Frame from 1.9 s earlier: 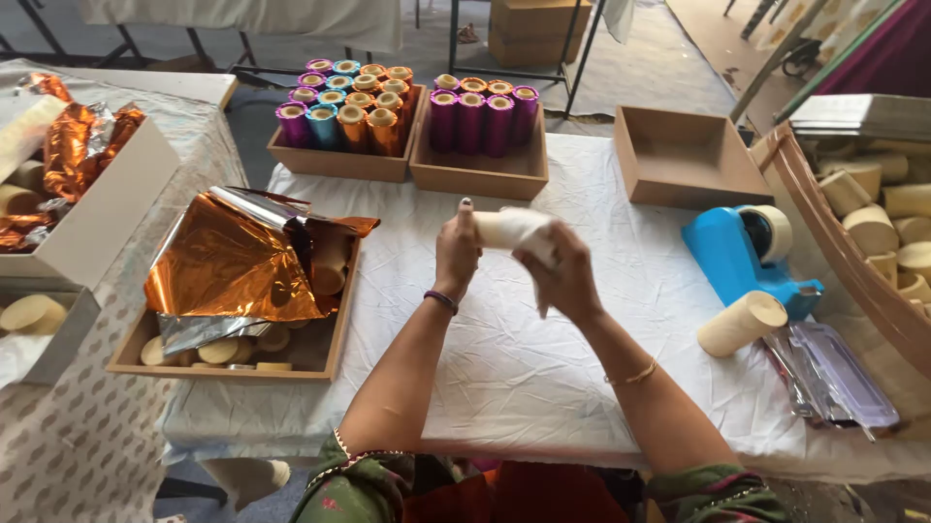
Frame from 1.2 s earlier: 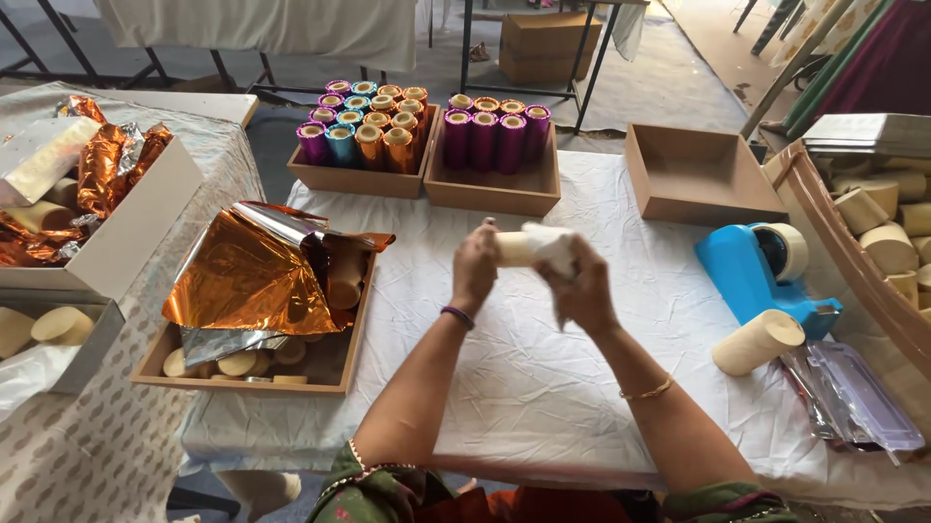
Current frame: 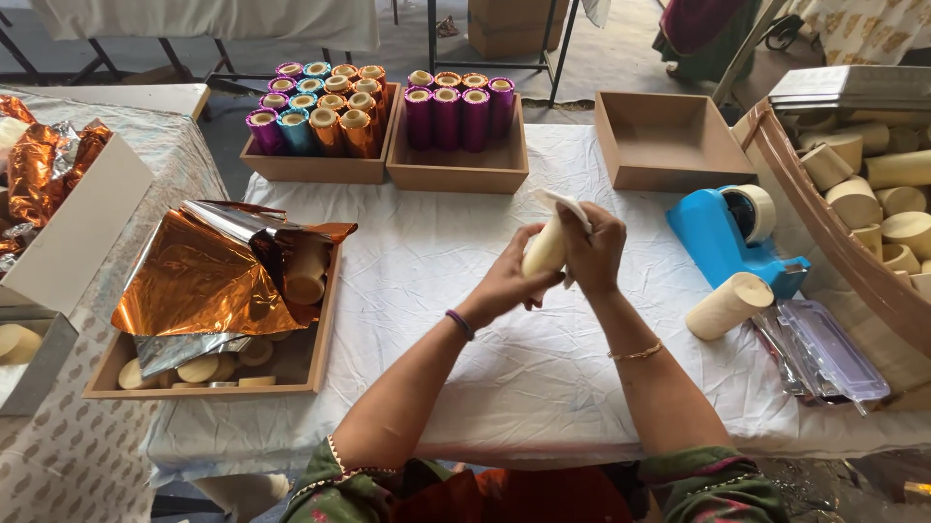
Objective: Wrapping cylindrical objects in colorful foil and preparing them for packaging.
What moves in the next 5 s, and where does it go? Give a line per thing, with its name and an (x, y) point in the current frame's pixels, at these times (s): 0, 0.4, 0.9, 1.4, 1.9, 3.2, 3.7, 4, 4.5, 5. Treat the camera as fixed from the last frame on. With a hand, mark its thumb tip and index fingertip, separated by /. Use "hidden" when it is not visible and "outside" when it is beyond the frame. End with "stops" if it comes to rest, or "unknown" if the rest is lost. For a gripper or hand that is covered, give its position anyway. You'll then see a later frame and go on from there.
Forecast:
cream cylinder: (547, 248) (548, 252) (492, 208) (552, 241) (542, 249) (530, 232) (561, 239) (554, 236) (552, 240) (542, 231)
small white wiping cloth: (563, 206) (564, 213) (560, 248) (578, 263) (567, 264) (555, 247) (587, 236) (582, 243) (580, 245) (576, 235)
left hand: (557, 273)/(546, 223) (561, 280)/(549, 225) (512, 226)/(482, 197) (559, 259)/(549, 220) (536, 235)/(544, 224) (538, 236)/(525, 219) (565, 270)/(553, 219) (560, 250)/(548, 235) (558, 252)/(557, 246) (547, 248)/(522, 218)
right hand: (562, 201)/(562, 214) (566, 212)/(561, 222) (555, 218)/(561, 231) (570, 197)/(569, 193) (559, 211)/(555, 205) (562, 208)/(554, 221) (598, 189)/(595, 227) (591, 193)/(589, 217) (589, 194)/(592, 228) (588, 190)/(577, 227)

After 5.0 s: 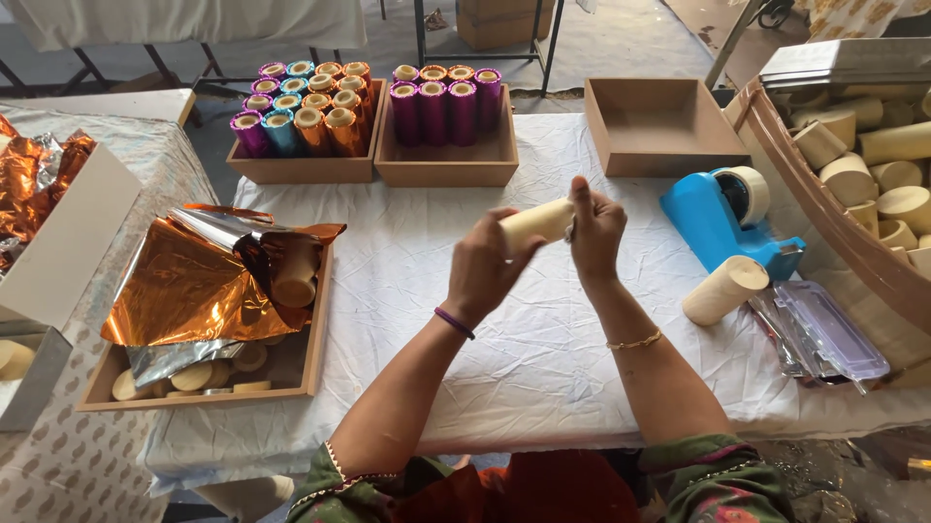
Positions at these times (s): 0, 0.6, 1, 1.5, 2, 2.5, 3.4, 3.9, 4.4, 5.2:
cream cylinder: (535, 225) (546, 226) (491, 223) (527, 219) (470, 228) (527, 221) (506, 226) (550, 221) (505, 211) (527, 222)
small white wiping cloth: (570, 228) (572, 225) (514, 229) (562, 213) (489, 239) (560, 209) (535, 229) (588, 207) (544, 216) (558, 207)
left hand: (541, 242)/(515, 213) (548, 250)/(540, 219) (458, 203)/(482, 226) (525, 240)/(509, 199) (428, 203)/(452, 222) (528, 243)/(508, 207) (475, 213)/(491, 213) (541, 250)/(532, 206) (512, 231)/(489, 187) (527, 245)/(527, 200)
right hand: (581, 182)/(571, 220) (579, 181)/(565, 211) (496, 237)/(511, 213) (561, 195)/(549, 200) (497, 252)/(494, 218) (572, 194)/(553, 201) (511, 231)/(540, 220) (604, 186)/(582, 198) (526, 217)/(540, 215) (563, 192)/(550, 199)

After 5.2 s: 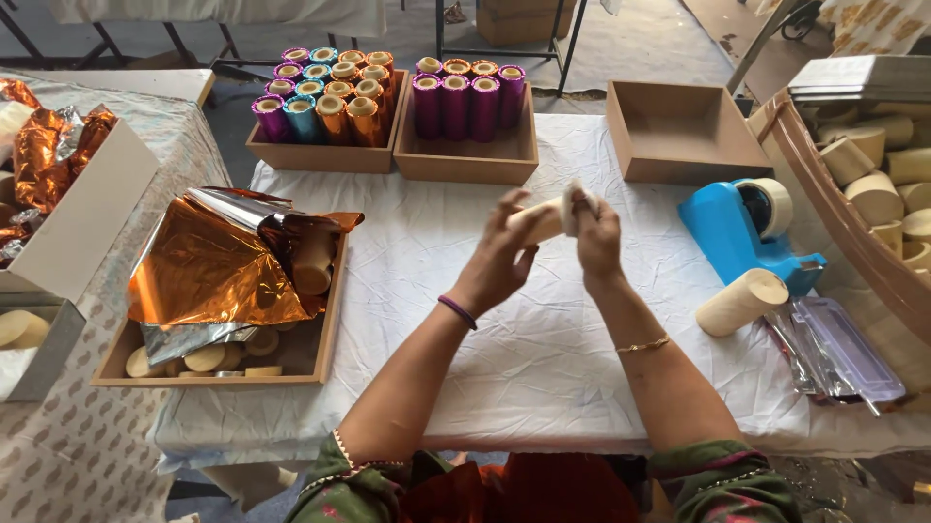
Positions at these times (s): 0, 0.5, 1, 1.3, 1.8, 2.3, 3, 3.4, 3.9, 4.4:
cream cylinder: (540, 221) (490, 224) (539, 214) (501, 220) (516, 215) (559, 211) (544, 203) (502, 225) (548, 211) (528, 208)
small white wiping cloth: (572, 208) (524, 232) (579, 206) (530, 231) (552, 220) (597, 206) (583, 208) (527, 230) (584, 209) (567, 212)
left hand: (539, 244)/(542, 199) (444, 191)/(472, 207) (542, 234)/(521, 196) (456, 188)/(484, 224) (488, 200)/(489, 205) (549, 229)/(542, 192) (532, 215)/(520, 170) (478, 199)/(494, 233) (551, 233)/(529, 191) (504, 204)/(507, 191)
right hand: (577, 193)/(564, 199) (508, 247)/(531, 224) (591, 188)/(576, 198) (518, 234)/(537, 218) (535, 220)/(547, 214) (609, 183)/(593, 194) (590, 190)/(573, 192) (513, 241)/(529, 221) (595, 190)/(577, 199) (547, 207)/(552, 202)

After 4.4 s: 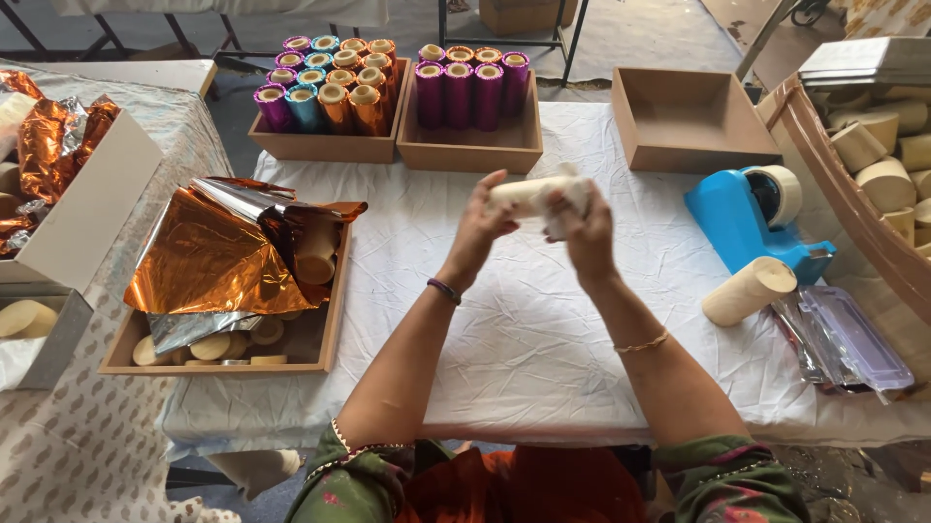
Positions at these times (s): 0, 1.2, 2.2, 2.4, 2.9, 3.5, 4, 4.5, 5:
cream cylinder: (527, 198) (527, 204) (495, 212) (515, 204) (532, 201) (545, 197) (516, 205) (505, 206) (525, 203)
small white wiping cloth: (566, 200) (571, 198) (528, 217) (555, 203) (577, 192) (582, 197) (552, 207) (539, 214) (571, 198)
left hand: (503, 193)/(506, 181) (518, 205)/(517, 194) (458, 184)/(490, 228) (484, 187)/(503, 194) (521, 205)/(510, 194) (537, 214)/(530, 175) (491, 192)/(498, 196) (470, 181)/(492, 222) (535, 216)/(504, 185)
right hand: (546, 195)/(551, 191) (571, 182)/(567, 187) (518, 223)/(533, 210) (534, 205)/(539, 193) (581, 186)/(574, 186) (600, 177)/(578, 179) (526, 210)/(537, 203) (526, 213)/(541, 202) (577, 178)/(564, 196)

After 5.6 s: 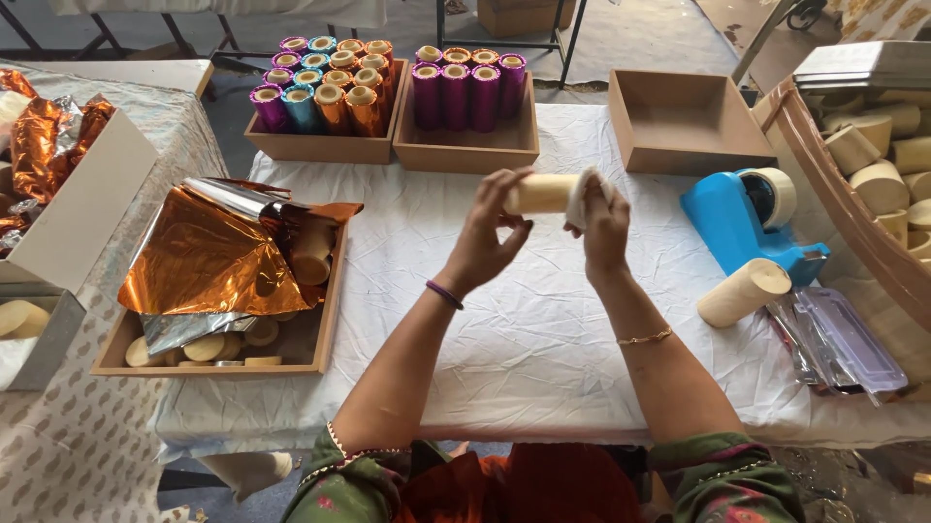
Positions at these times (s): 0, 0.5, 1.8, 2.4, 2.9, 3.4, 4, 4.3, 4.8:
cream cylinder: (544, 193) (500, 215) (522, 204) (554, 206) (517, 199) (508, 200) (528, 211) (499, 211) (514, 210)
small white wiping cloth: (582, 198) (524, 229) (562, 207) (596, 196) (561, 203) (543, 212) (573, 208) (534, 216) (545, 218)
left hand: (536, 214)/(527, 170) (460, 178)/(482, 198) (493, 188)/(485, 206) (550, 223)/(528, 191) (500, 196)/(501, 182) (493, 188)/(485, 189) (518, 201)/(507, 202) (481, 189)/(488, 199) (479, 191)/(484, 207)
right hand: (590, 176)/(573, 190) (505, 240)/(529, 226) (558, 195)/(556, 200) (603, 177)/(586, 188) (546, 204)/(561, 192) (537, 216)/(543, 196) (572, 192)/(563, 199) (525, 224)/(541, 214) (530, 220)/(547, 212)

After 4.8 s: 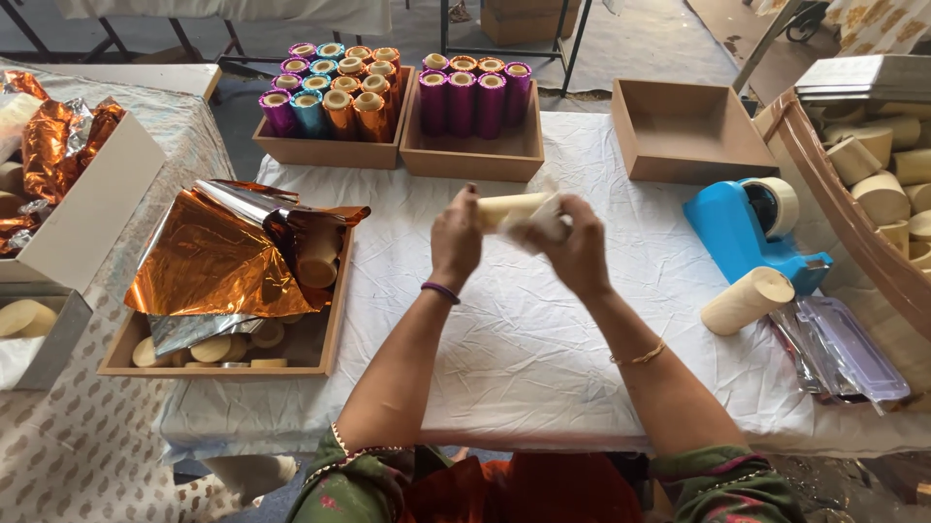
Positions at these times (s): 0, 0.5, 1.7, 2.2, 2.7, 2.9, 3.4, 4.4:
cream cylinder: (511, 212) (555, 212) (527, 209) (510, 215) (561, 242) (519, 210) (548, 242) (513, 204)
small white wiping cloth: (541, 219) (588, 191) (568, 205) (541, 218) (583, 193) (561, 197) (555, 193) (551, 182)
left hand: (476, 193)/(481, 209) (550, 238)/(541, 199) (531, 208)/(513, 187) (494, 194)/(501, 212) (567, 247)/(550, 199) (511, 200)/(498, 196) (539, 211)/(541, 214) (476, 185)/(495, 195)
right hand: (526, 222)/(544, 214) (603, 178)/(583, 185) (563, 194)/(560, 198) (521, 230)/(548, 205) (600, 181)/(576, 189) (565, 195)/(556, 196) (558, 203)/(546, 193) (540, 212)/(541, 200)

